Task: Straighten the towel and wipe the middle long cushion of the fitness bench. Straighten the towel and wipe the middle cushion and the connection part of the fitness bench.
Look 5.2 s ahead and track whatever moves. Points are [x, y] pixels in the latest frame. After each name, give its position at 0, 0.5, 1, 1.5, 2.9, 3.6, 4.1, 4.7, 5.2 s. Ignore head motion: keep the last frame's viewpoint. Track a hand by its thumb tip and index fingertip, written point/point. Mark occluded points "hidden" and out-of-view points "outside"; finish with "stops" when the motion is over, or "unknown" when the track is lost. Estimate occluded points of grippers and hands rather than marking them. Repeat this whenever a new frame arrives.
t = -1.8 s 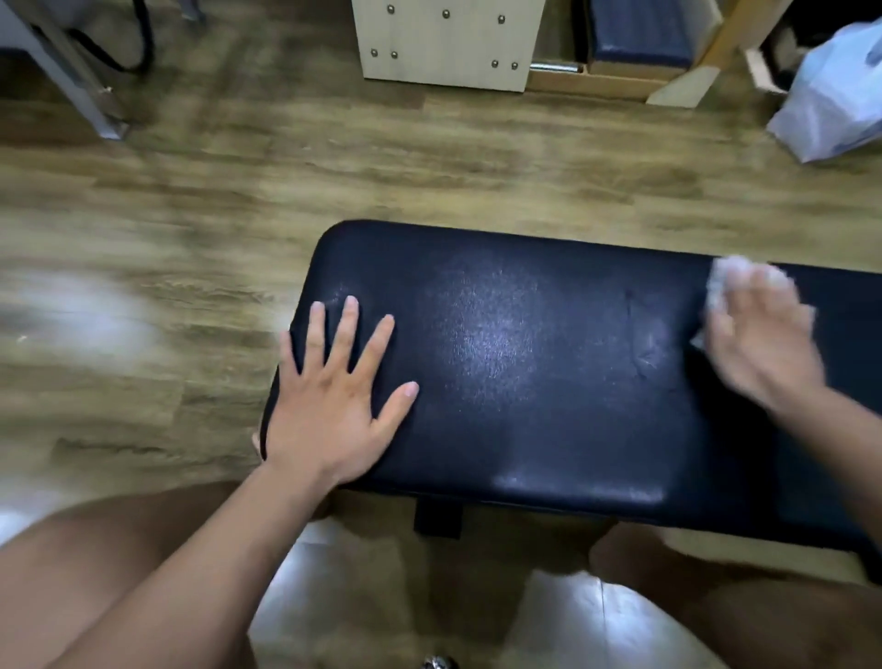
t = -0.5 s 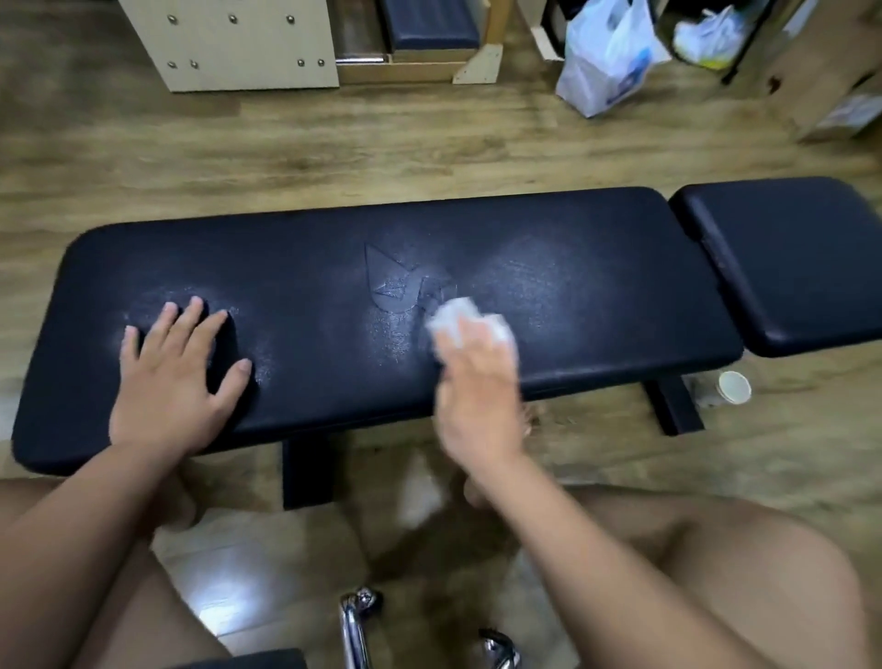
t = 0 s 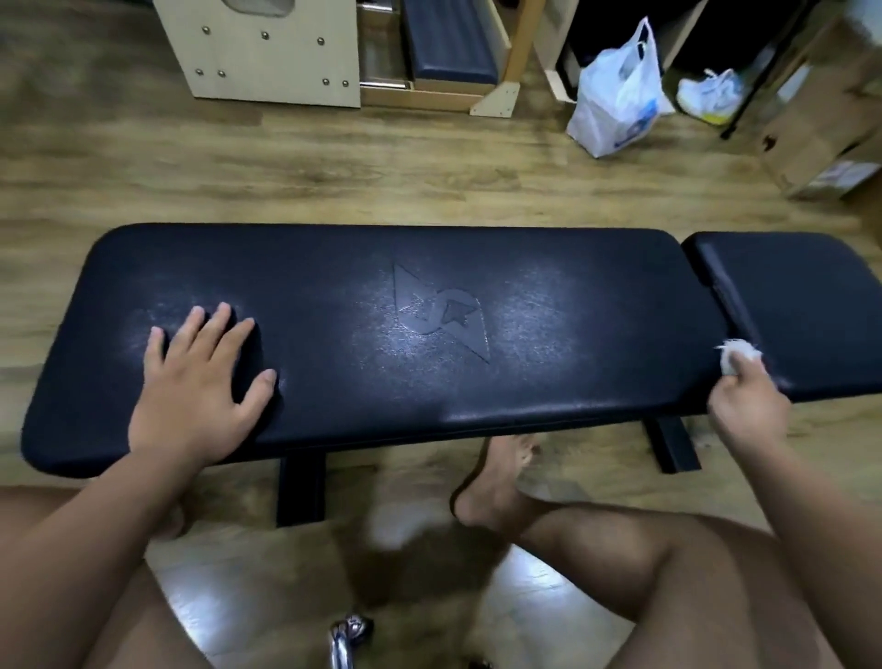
small white frayed towel: [739, 356] [292, 347] [146, 445] [722, 315] [265, 248] [672, 261] [435, 221] [26, 355] [302, 501]
left hand: [267, 371]/[242, 325] [122, 358]/[121, 322] [121, 386]/[117, 347] [263, 373]/[250, 341] [262, 408]/[257, 375] [272, 367]/[257, 344] [274, 372]/[266, 348] outside [229, 509]/[260, 506]
right hand: [733, 388]/[717, 368] [244, 383]/[245, 326] [242, 448]/[184, 440] [698, 342]/[698, 335] [277, 257]/[292, 199] [658, 253]/[665, 263] [430, 232]/[429, 223] outside [306, 491]/[290, 480]

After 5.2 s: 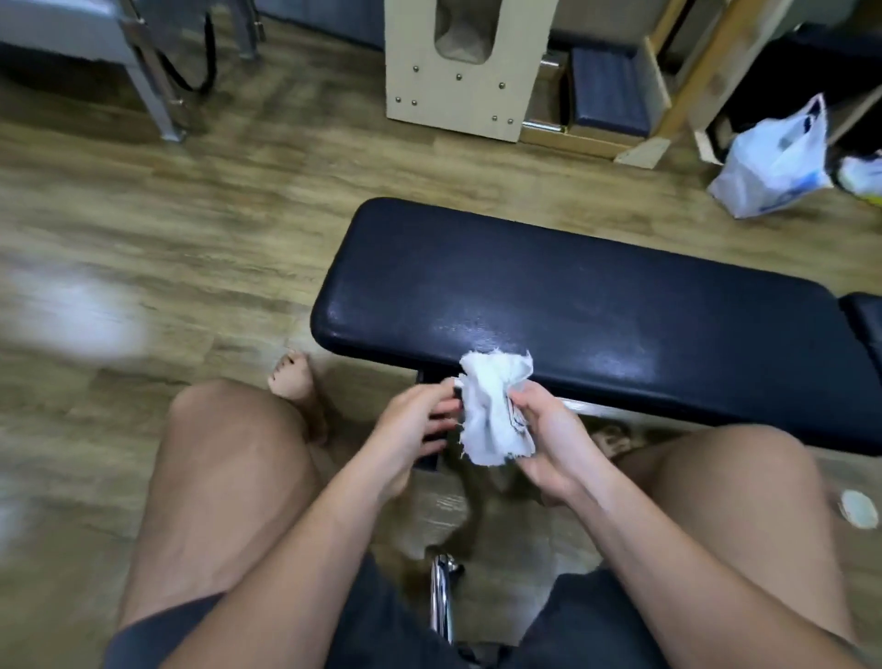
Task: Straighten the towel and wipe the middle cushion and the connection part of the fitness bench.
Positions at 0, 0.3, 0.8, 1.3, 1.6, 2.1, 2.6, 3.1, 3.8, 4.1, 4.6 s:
small white frayed towel: [493, 406] [544, 423] [646, 455] [674, 481] [660, 488] [702, 484] [658, 494] [797, 478] [790, 444] outside outside
left hand: [457, 389]/[472, 395] [535, 406]/[536, 411] [588, 406]/[579, 394] [593, 432]/[595, 407] [584, 436]/[591, 429] [628, 443]/[631, 455] [677, 471]/[677, 484] [780, 457]/[787, 461] [784, 441]/[798, 440] [880, 447]/outside outside
right hand: [502, 397]/[484, 390] [556, 408]/[540, 398] [741, 469]/[715, 477] [770, 527]/[780, 482] [749, 532]/[757, 519] [798, 473]/[805, 491] [715, 489]/[707, 474] [833, 479]/[839, 475] [816, 453]/[803, 446] outside outside

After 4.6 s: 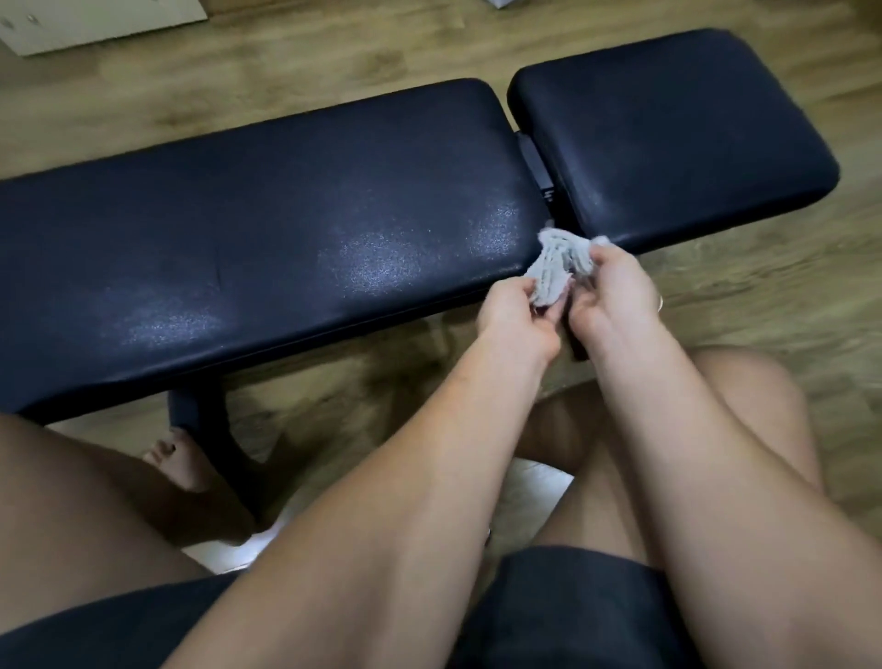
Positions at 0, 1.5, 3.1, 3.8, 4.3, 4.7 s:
small white frayed towel: [560, 259] [303, 348] outside outside outside outside
left hand: [530, 290]/[537, 276] [276, 365]/[269, 362] outside outside outside outside
right hand: [571, 265]/[576, 253] [342, 331]/[354, 327] outside outside outside outside

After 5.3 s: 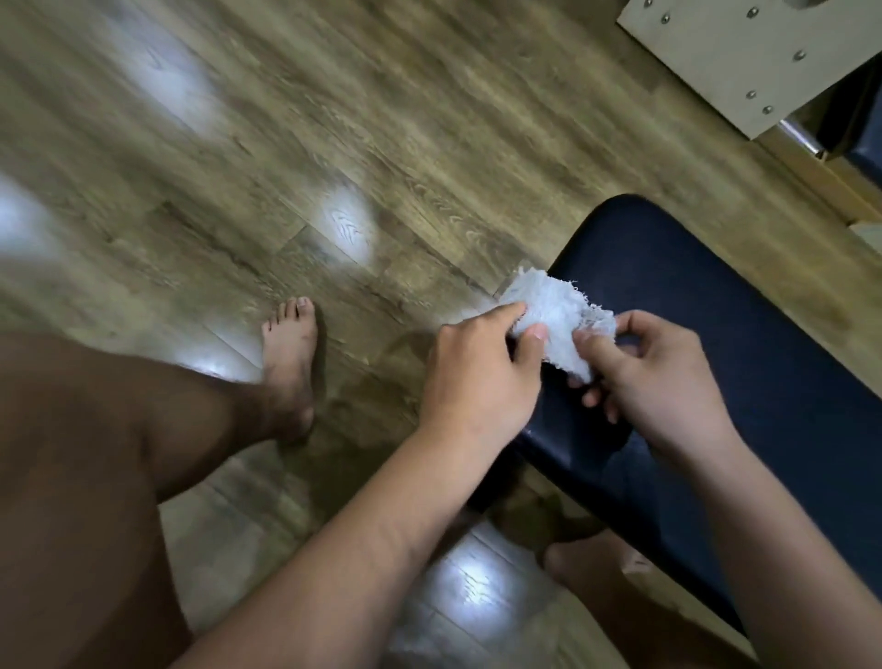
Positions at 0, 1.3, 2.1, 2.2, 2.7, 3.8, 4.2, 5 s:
small white frayed towel: [558, 317] [511, 431] [685, 221] [687, 229] [742, 267] outside outside outside
left hand: [538, 319]/[520, 296] [492, 443]/[491, 417] [689, 210]/[674, 206] [702, 210]/[682, 195] [742, 271]/[715, 281] outside [850, 628]/outside [829, 609]/outside
right hand: [579, 328]/[588, 343] [527, 419]/[544, 435] [698, 218]/[707, 235] [706, 220]/[725, 212] [746, 270]/[727, 284] outside/[875, 402] outside outside

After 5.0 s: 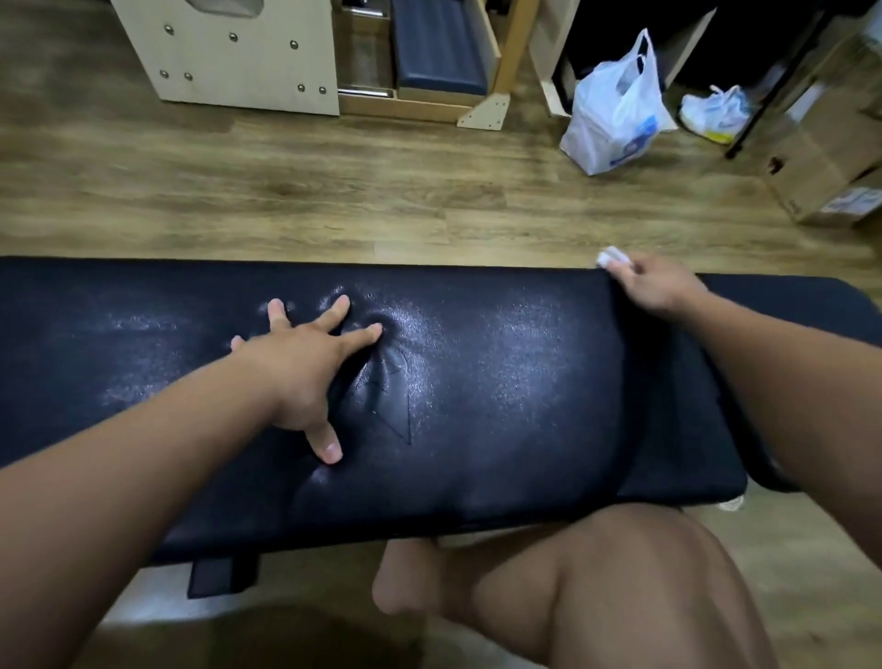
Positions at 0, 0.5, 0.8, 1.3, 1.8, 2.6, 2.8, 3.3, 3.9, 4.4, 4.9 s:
small white frayed towel: [615, 258] [660, 295] [695, 392] [690, 393] outside [805, 509] [777, 471] outside [828, 500] [809, 482] outside
left hand: [333, 466]/[381, 323] [575, 524]/[593, 373] [576, 529]/[597, 378] [570, 524]/[594, 376] [571, 523]/[590, 373] [575, 530]/[590, 371] [566, 520]/[590, 368] [642, 493]/[637, 372] [675, 489]/[711, 380] [677, 485]/[715, 378] [675, 487]/[723, 380]
right hand: [600, 258]/[614, 264] [673, 312]/[666, 299] [706, 418]/[689, 409] [706, 430]/[688, 410] outside [817, 510]/[813, 492] [765, 470]/[782, 458] outside [844, 496]/[842, 496] [799, 490]/[800, 493] outside

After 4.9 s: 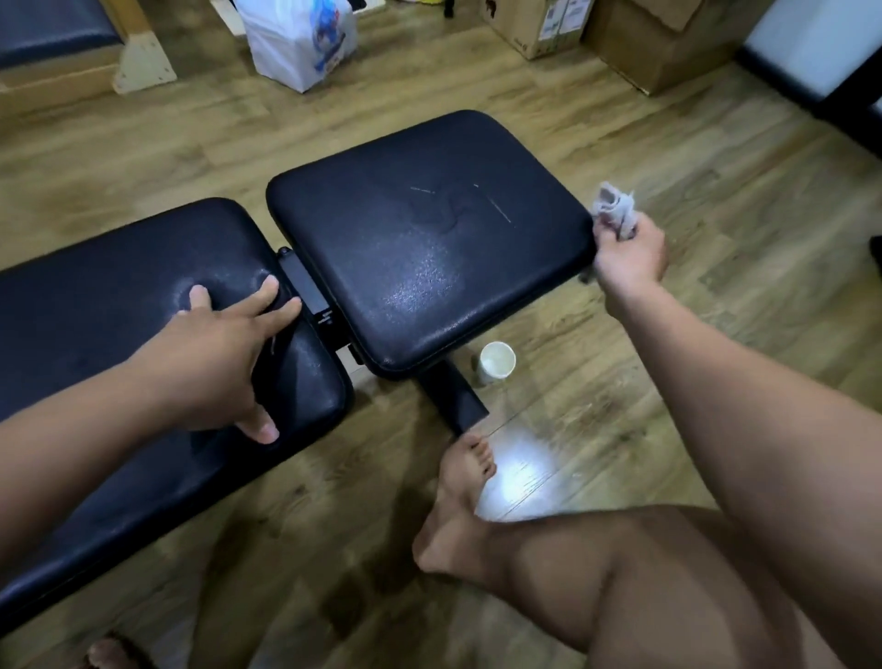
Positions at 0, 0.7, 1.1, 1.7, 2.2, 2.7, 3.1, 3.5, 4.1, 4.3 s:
small white frayed towel: [615, 214] [527, 120] [503, 106] [494, 100] [216, 187] [266, 226] [260, 216] [278, 231] [245, 193] [276, 149]
left hand: [277, 434]/[303, 288] [312, 327]/[283, 284] [308, 321]/[280, 281] [313, 336]/[285, 276] [307, 325]/[281, 283] [303, 321]/[279, 281] [302, 320]/[278, 279] [297, 312]/[274, 269] [300, 316]/[279, 280] [298, 316]/[278, 280]
right hand: [604, 222]/[609, 242] [519, 138]/[515, 145] [489, 112]/[496, 124] [490, 112]/[491, 119] [232, 191]/[242, 195] [279, 248]/[297, 239] [276, 242]/[285, 238] [281, 257]/[294, 247] [234, 212]/[269, 217] [280, 167]/[307, 179]

